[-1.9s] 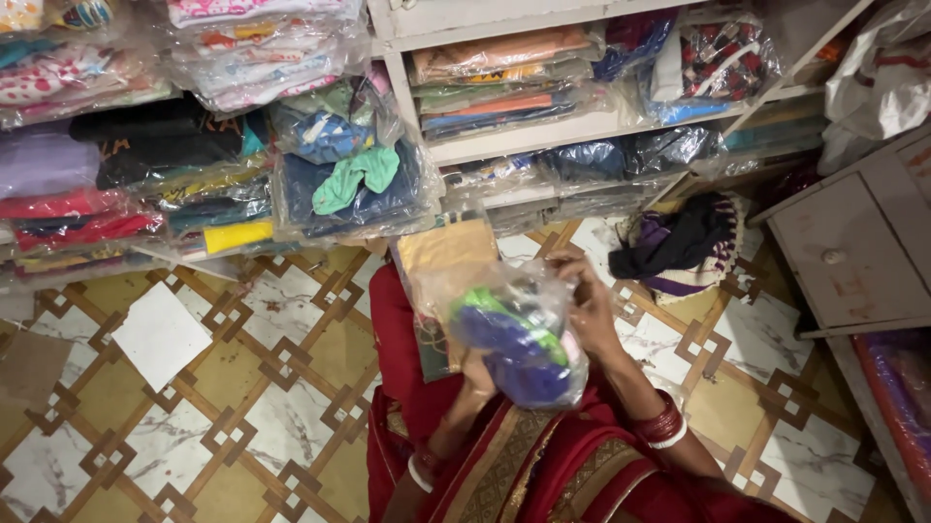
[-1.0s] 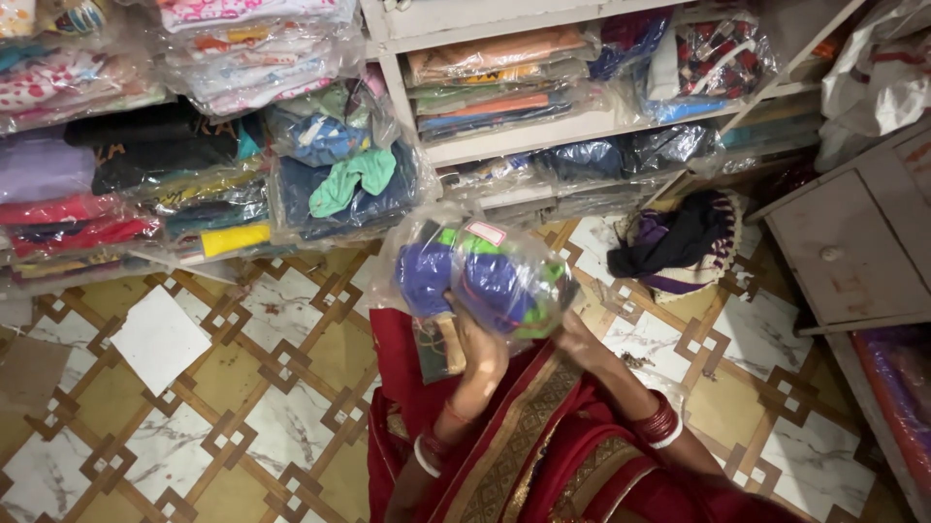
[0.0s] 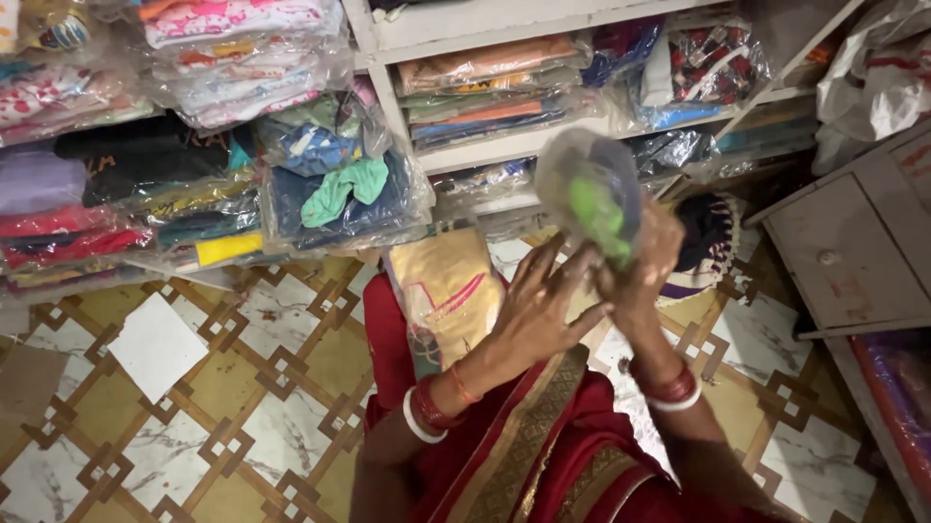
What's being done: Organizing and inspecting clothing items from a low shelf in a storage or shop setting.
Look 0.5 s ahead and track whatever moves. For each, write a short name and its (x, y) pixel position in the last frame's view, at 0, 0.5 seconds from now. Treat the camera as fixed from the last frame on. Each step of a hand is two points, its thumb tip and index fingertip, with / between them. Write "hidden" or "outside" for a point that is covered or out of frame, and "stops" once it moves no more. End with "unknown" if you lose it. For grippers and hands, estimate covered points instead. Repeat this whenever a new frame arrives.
clear packet of purple and green clothes: (592, 196) (587, 12)
left hand: (611, 310)/(590, 241) (582, 304)/(586, 273)
right hand: (586, 235)/(629, 223) (644, 15)/outside

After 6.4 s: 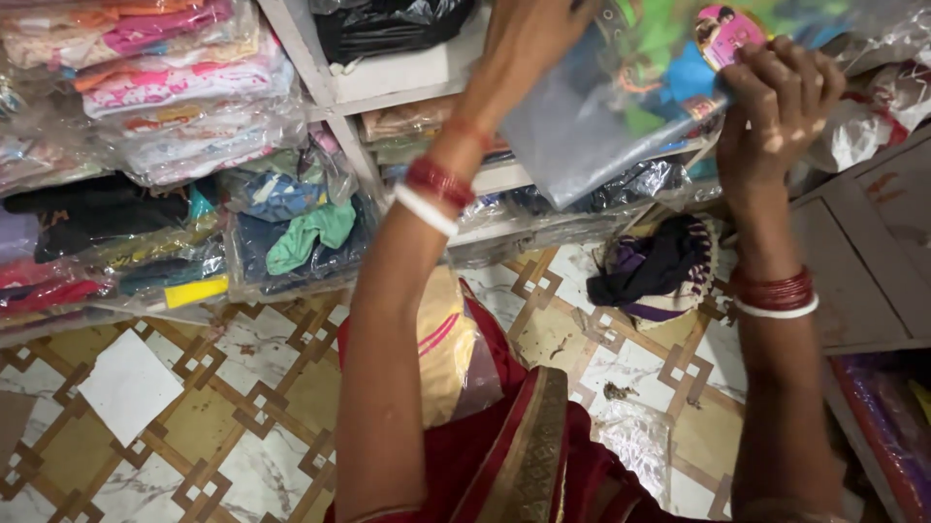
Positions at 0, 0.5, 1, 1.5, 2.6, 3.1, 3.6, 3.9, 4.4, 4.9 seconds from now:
frosted plastic bag with pink sticker: (655, 80) (660, 127) (515, 231) (489, 270) (502, 272) (495, 283) (501, 304) (489, 314) (458, 323) (536, 256)
lime green blouse with orange trim: (662, 26) (702, 67) (567, 244) (520, 306) (550, 255) (533, 270) (527, 295) (516, 300) (497, 301) (305, 347)
folded blue and black blouse bundle: (687, 80) (663, 152) (566, 265) (529, 318) (524, 242) (507, 266) (477, 286) (460, 292) (458, 285) (286, 270)
right hand: (736, 75)/(726, 73) (719, 145)/(716, 148) (606, 271)/(612, 273) (584, 273)/(576, 265) (727, 235)/(713, 255) (730, 251)/(701, 247) (702, 248)/(680, 240) (683, 243)/(666, 243) (641, 225)/(633, 245) (660, 231)/(650, 238)

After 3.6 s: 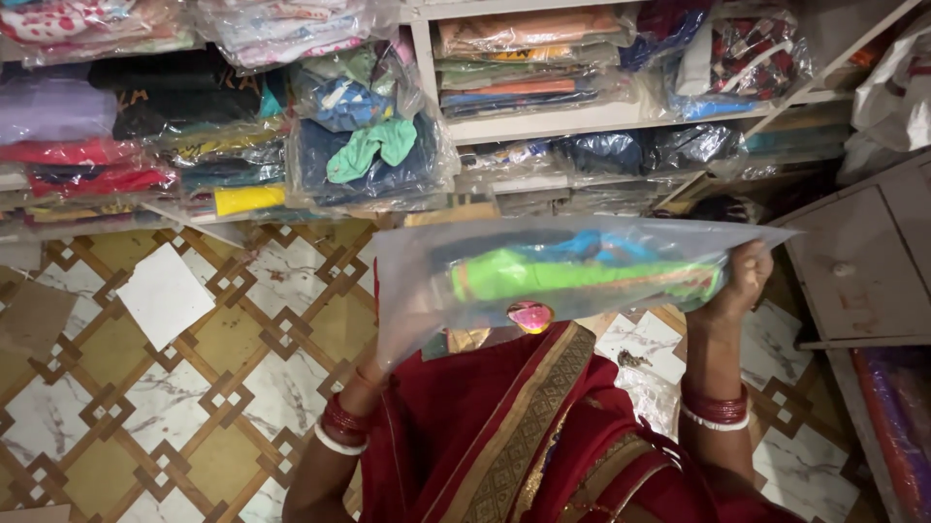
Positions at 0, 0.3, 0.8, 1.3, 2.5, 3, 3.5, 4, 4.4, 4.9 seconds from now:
frosted plastic bag with pink sticker: (560, 276) (549, 285) (518, 289) (582, 234) (564, 310) (560, 352) stops
lime green blouse with orange trim: (567, 273) (557, 276) (536, 276) (343, 298) (476, 273) (479, 272) (453, 284) (505, 244) (543, 224) (556, 243)
folded blue and black blouse bundle: (582, 245) (570, 249) (563, 242) (369, 207) (478, 328) (491, 358) stops
left hand: (348, 339)/(352, 306) (348, 331)/(349, 296) (378, 294)/(377, 255) (265, 347)/(248, 320) (415, 294)/(384, 267) (500, 323)/(486, 281) (525, 286)/(514, 244) (467, 222)/(480, 206) (512, 247)/(484, 210) (528, 272)/(519, 225)
right hand: (761, 244)/(736, 234) (741, 237)/(721, 236) (694, 214)/(682, 234) (706, 224)/(694, 230) (595, 256)/(602, 235) (585, 256)/(586, 251) (551, 258)/(554, 259) (548, 273)/(552, 221) (587, 238)/(579, 228) (591, 256)/(590, 267)

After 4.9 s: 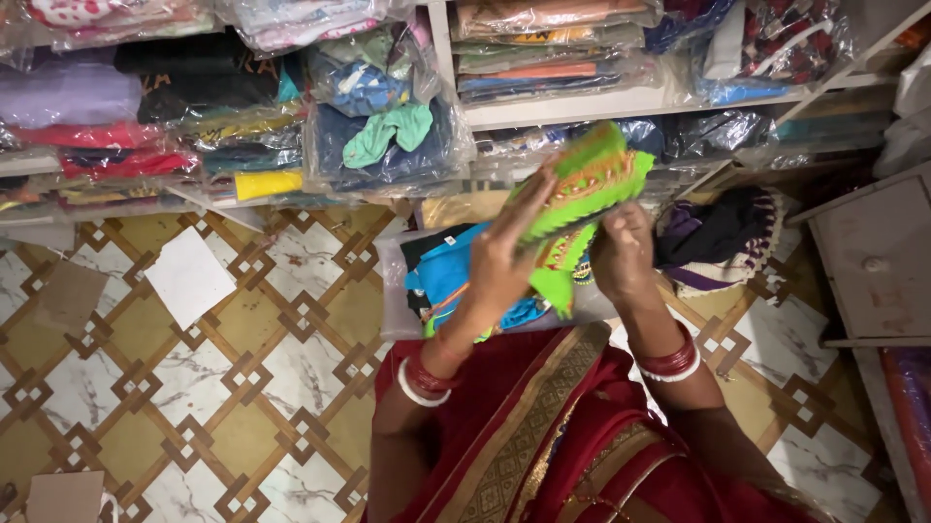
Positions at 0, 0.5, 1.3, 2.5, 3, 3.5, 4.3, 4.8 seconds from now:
lime green blouse with orange trim: (579, 196) (544, 181) (567, 166) (646, 190) (621, 245) (556, 252) stops
left hand: (549, 223)/(542, 176) (344, 133)/(344, 86) (343, 58)/(355, 45) (562, 217)/(558, 204) (580, 273)/(584, 255) (545, 223)/(558, 193) (518, 216)/(537, 198) (509, 231)/(517, 209)
right hand: (614, 211)/(613, 223) (823, 124)/(796, 127) (854, 98)/(821, 114) (733, 147)/(713, 120) (696, 141)/(672, 124) (689, 154)/(656, 147) (663, 225)/(660, 240) (660, 226)/(654, 239)

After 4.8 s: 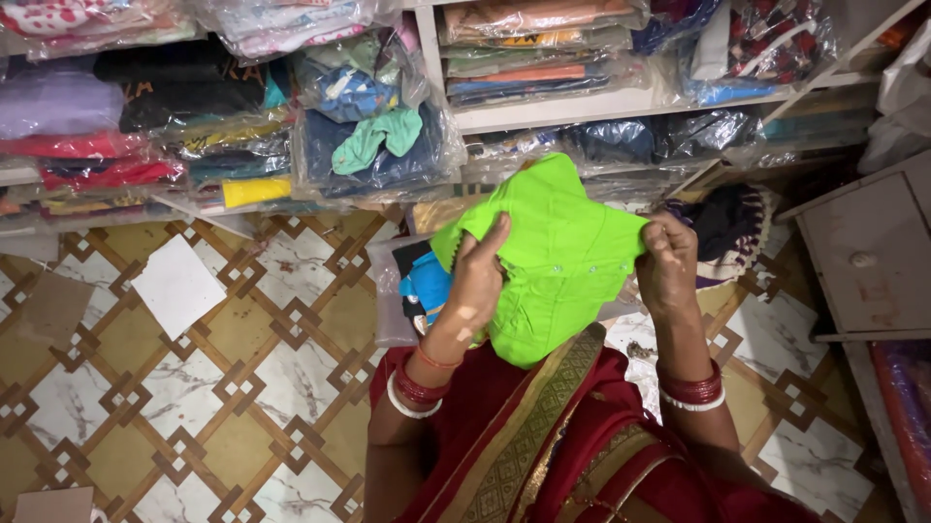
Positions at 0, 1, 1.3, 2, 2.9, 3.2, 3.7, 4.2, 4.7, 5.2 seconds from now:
lime green blouse with orange trim: (553, 259) (561, 249) (564, 241) (569, 231) (543, 231) (581, 261) (581, 239) (574, 248) (603, 225) (600, 139)
left hand: (502, 238)/(510, 215) (496, 231)/(517, 219) (483, 225)/(513, 205) (485, 237)/(499, 218) (479, 231)/(514, 210) (569, 267)/(580, 229) (537, 208)/(555, 176) (506, 196)/(522, 179) (523, 243)/(525, 234) (441, 62)/(444, 42)
right hand: (653, 229)/(648, 243) (645, 244)/(639, 227) (639, 247)/(661, 205) (637, 259)/(637, 217) (661, 197)/(707, 154) (657, 190)/(646, 164) (623, 146)/(648, 103) (631, 155)/(641, 149) (780, 61)/(779, 66) (849, 52)/(848, 40)

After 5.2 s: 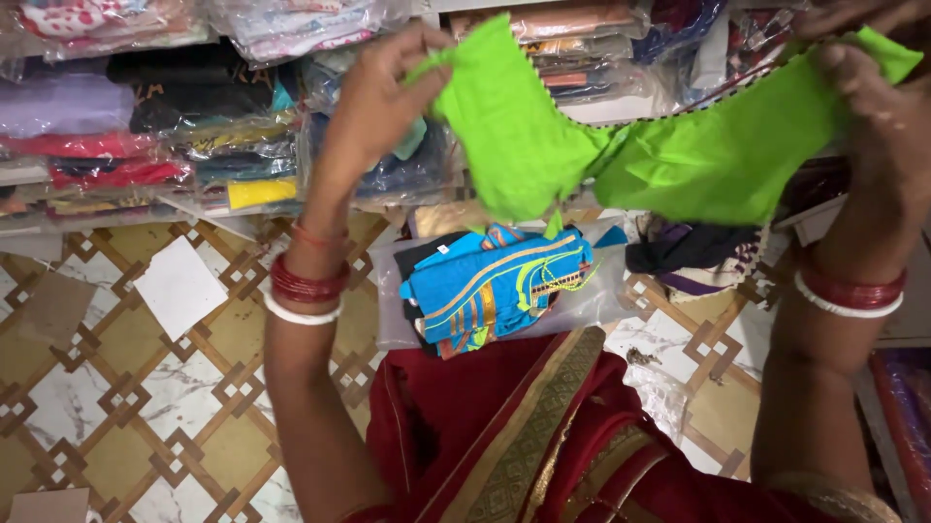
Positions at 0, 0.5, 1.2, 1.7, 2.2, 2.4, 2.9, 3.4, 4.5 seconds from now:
lime green blouse with orange trim: (604, 153) (580, 149) (570, 119) (560, 152) (556, 154) (556, 170) (563, 225) (583, 225) (620, 175)
left hand: (450, 76)/(454, 57) outside outside outside outside outside (501, 79)/(526, 68) (587, 154)/(614, 81) (637, 236)/(606, 161)
right hand: (847, 72)/(847, 61) (838, 66)/(846, 43) (809, 35)/(802, 50) (798, 78)/(768, 68) (761, 89)/(752, 84) (748, 103)/(737, 102) (624, 203)/(614, 176) (632, 155)/(628, 135) (640, 123)/(658, 119)

